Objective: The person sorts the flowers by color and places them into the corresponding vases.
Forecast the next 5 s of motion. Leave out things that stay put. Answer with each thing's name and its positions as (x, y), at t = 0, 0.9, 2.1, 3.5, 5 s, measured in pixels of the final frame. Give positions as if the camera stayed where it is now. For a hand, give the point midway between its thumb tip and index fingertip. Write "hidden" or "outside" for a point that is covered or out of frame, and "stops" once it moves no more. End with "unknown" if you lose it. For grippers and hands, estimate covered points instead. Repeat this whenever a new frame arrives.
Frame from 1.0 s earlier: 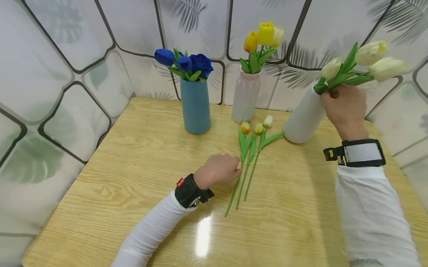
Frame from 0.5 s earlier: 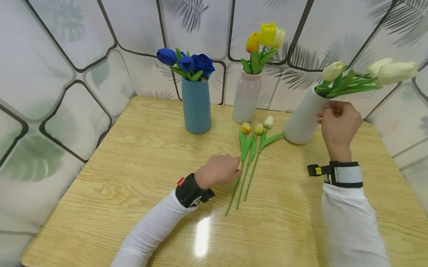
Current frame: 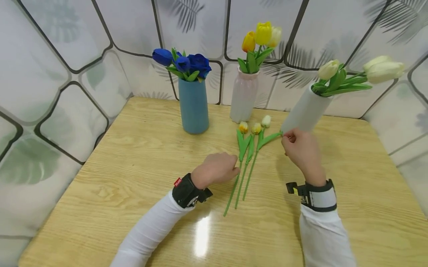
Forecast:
white tulip: (257, 148) (260, 149) (289, 124) (358, 65) (344, 70)
right hand: (284, 137) (260, 161) (284, 139) (341, 74) (292, 123)

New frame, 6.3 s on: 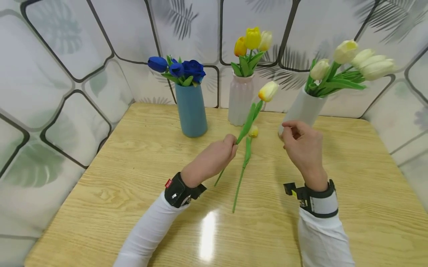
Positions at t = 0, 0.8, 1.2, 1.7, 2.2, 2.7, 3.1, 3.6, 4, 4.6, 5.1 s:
yellow tulip with two leaves: (244, 131) (234, 123) (245, 123) (233, 35) (249, 27) (245, 18) (246, 36) (245, 53) stops
left hand: (235, 148) (236, 141) (235, 128) (230, 53) (242, 44) (237, 35) (237, 57) (232, 72) (229, 113) (235, 140) (239, 177)
right hand: (285, 126) (284, 128) (284, 128) (285, 127) (283, 128) (281, 128) (278, 129) (277, 130) (270, 133) (267, 135) (272, 134)

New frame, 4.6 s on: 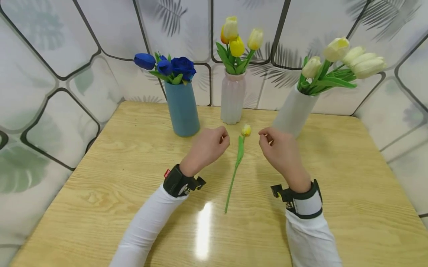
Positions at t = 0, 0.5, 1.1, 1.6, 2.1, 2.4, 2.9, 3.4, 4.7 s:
yellow tulip with one leaf: (237, 163) (237, 163) (237, 141) (225, 142) (224, 134) (199, 81) (225, 42) (237, 29) (246, 44)
left hand: (227, 139) (232, 177) (229, 160) (233, 147) (235, 131) (226, 80) (239, 60) (241, 51) (235, 71)
right hand: (260, 135) (265, 133) (270, 132) (268, 133) (269, 133) (268, 133) (271, 132) (270, 133) (262, 135)

